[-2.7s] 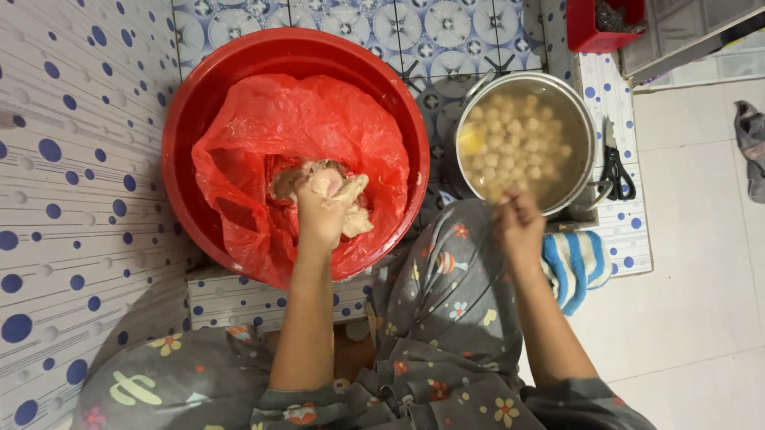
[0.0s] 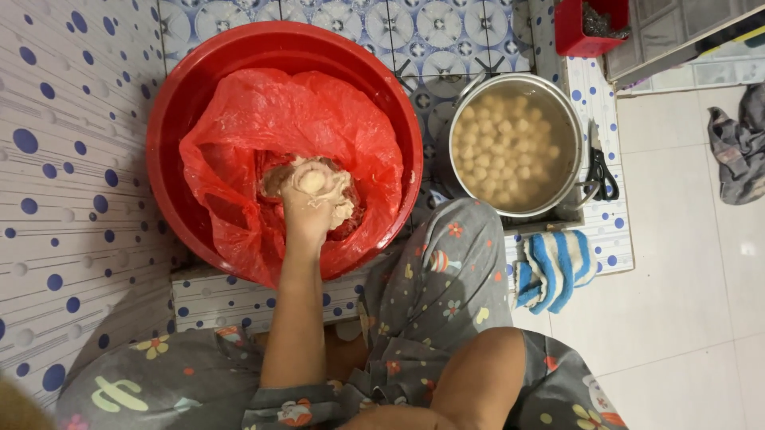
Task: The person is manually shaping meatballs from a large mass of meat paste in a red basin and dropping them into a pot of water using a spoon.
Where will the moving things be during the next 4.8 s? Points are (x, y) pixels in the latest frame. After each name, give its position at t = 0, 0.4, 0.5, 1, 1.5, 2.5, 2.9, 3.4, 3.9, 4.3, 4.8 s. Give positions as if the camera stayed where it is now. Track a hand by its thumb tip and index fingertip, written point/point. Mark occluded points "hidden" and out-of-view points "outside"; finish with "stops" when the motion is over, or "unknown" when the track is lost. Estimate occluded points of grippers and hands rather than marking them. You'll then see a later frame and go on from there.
gold spoon: hidden (137, 283) (228, 236) (376, 170) (387, 172) (357, 200) (407, 202) (546, 197) (404, 217) (381, 213) (410, 179)
pale meatball: hidden hidden hidden hidden (324, 181) (333, 188) (389, 188) hidden hidden hidden hidden
left hand: (347, 179)/(333, 173) (339, 171)/(337, 174) (347, 182)/(339, 168) (336, 166)/(335, 167) (369, 181)/(345, 186) (352, 184)/(348, 185) (351, 192)/(348, 186) (356, 187)/(346, 192) (355, 173)/(336, 169) (356, 167)/(349, 165) (351, 173)/(334, 181)

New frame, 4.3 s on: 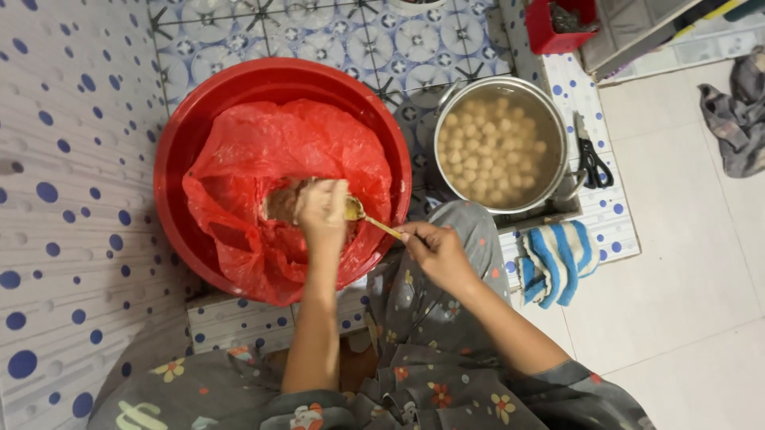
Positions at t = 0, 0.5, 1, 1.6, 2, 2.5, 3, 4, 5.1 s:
gold spoon: (371, 221) (397, 187) (399, 176) (401, 174) (402, 176) (406, 178) (374, 185) (424, 200) (367, 246)
mass of meat paste: (299, 202) (307, 202) (303, 205) (303, 205) (293, 211) (285, 214) (280, 214) (298, 200) (305, 210)
pale meatball: hidden hidden hidden hidden (297, 200) (300, 201) (299, 200) (407, 183) hidden
left hand: (345, 181)/(338, 180) (341, 187)/(326, 196) (322, 185)/(313, 186) (324, 179)/(316, 181) (331, 191)/(315, 203) (322, 191)/(315, 197) (325, 197)/(311, 177) (342, 193)/(335, 200) (347, 203)/(339, 190)
right hand: (405, 235)/(398, 233) (423, 217)/(417, 209) (423, 205)/(417, 199) (423, 203)/(418, 196) (425, 203)/(420, 198) (429, 208)/(424, 203) (411, 216)/(402, 206) (460, 224)/(456, 231) (410, 253)/(401, 250)

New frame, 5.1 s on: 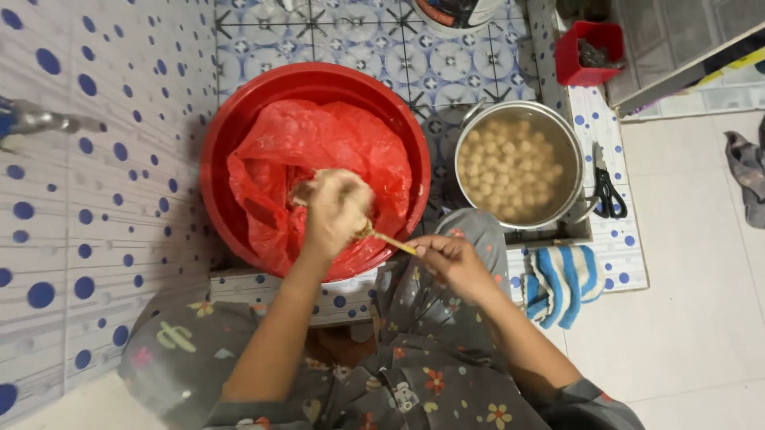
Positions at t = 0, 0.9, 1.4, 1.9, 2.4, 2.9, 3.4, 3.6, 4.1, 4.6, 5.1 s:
gold spoon: (382, 238) (385, 248) (383, 247) (385, 248) (386, 247) (391, 240) (368, 218) (356, 215) (375, 240) (535, 211) (541, 211)
mass of meat paste: (331, 195) (326, 196) (322, 196) (321, 199) (316, 201) (313, 200) (319, 201) (317, 199) (326, 195) stops
pale meatball: hidden hidden hidden hidden hidden (321, 205) (332, 212) (334, 212) (355, 228) (526, 196) hidden
left hand: (369, 193)/(364, 181) (311, 185)/(318, 201) (345, 203)/(327, 198) (351, 215)/(337, 201) (345, 213)/(340, 202) (351, 208)/(341, 206) (362, 217)/(348, 210) (360, 222)/(350, 209) (358, 234)/(356, 223) (368, 228)/(361, 228) (370, 219)/(358, 221)
right hand: (421, 248)/(413, 246) (420, 271)/(411, 265) (417, 270)/(410, 264) (417, 271)/(411, 264) (418, 270)/(410, 262) (423, 265)/(416, 258) (414, 260)/(401, 245) (401, 255)/(385, 240) (414, 263)/(405, 259) (549, 242)/(545, 233) (550, 244)/(544, 234)

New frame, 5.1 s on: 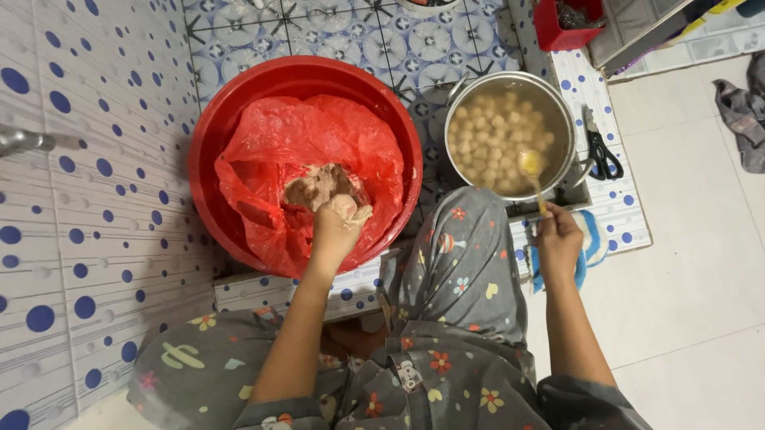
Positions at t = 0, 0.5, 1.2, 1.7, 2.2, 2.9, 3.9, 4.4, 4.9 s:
gold spoon: (535, 183) (391, 252) (345, 253) (366, 222) (433, 160) (427, 162) (430, 163) (426, 163) (349, 190)
left hand: (365, 207)/(354, 211) (377, 218)/(382, 202) (307, 183)/(316, 191) (300, 186)/(303, 188) (350, 203)/(332, 212) (357, 204)/(341, 208) (337, 200)/(329, 186) (329, 195)/(320, 204) (352, 205)/(339, 199)
right hand: (547, 214)/(540, 205) (417, 258)/(409, 260) (398, 277)/(385, 269) (402, 243)/(392, 237) (455, 192)/(449, 190) (449, 195)/(445, 191) (450, 195)/(446, 190) (449, 197)/(444, 193) (397, 222)/(389, 214)

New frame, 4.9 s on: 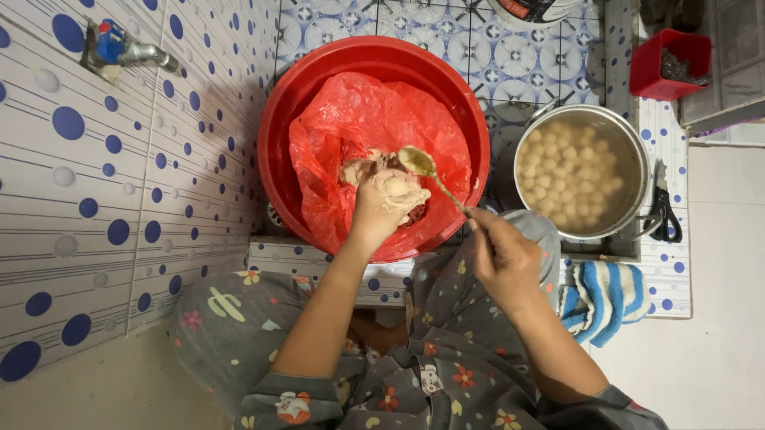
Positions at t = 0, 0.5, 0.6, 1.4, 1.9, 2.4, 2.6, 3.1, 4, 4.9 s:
gold spoon: (435, 179) (421, 207) (428, 214) (639, 185) (512, 157) (518, 159) stops
mass of meat paste: (377, 177) (376, 172) (376, 172) (376, 172) (374, 175) (374, 182) (374, 181) (374, 184) (389, 183) (395, 184)
pale meatball: (396, 186) (398, 192) (409, 200) hidden hidden hidden hidden hidden hidden hidden
left hand: (422, 195)/(410, 186) (402, 201)/(397, 191) (399, 209)/(397, 197) (405, 202)/(391, 210) (388, 191)/(382, 185) (381, 187)/(376, 189) (377, 186)/(373, 190) (379, 202)/(375, 198) (384, 160)/(372, 153) (418, 164)/(404, 163)
right hand: (474, 221)/(469, 211) (457, 236)/(449, 234) (463, 239)/(456, 238) (637, 218)/(635, 213) (525, 195)/(520, 190) stops

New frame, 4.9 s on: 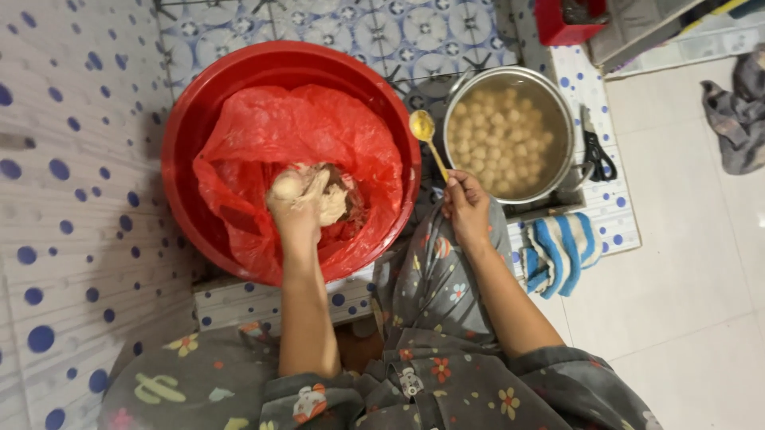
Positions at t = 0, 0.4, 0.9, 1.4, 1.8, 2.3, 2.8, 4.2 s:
gold spoon: (432, 145) (431, 146) (429, 147) (431, 148) (414, 149) (332, 166) (377, 188) (477, 145)
mass of meat paste: (311, 195) (307, 195) (297, 196) (299, 195) (293, 189) (297, 190) (294, 186) (315, 188)
pale meatball: hidden hidden hidden (304, 183) (306, 179) (310, 176) (353, 176) hidden
left hand: (330, 169)/(314, 172) (325, 166)/(317, 168) (324, 169)/(317, 181) (344, 172)/(327, 183) (339, 173)/(326, 161) (340, 168)/(326, 170) (338, 179)/(332, 177) (332, 191)/(323, 183)
right hand: (452, 178)/(447, 172) (452, 180)/(447, 173) (452, 180)/(447, 174) (453, 181)/(449, 175) (449, 186)/(442, 178) (383, 197)/(366, 186) (421, 199)/(413, 198) (500, 182)/(497, 173)

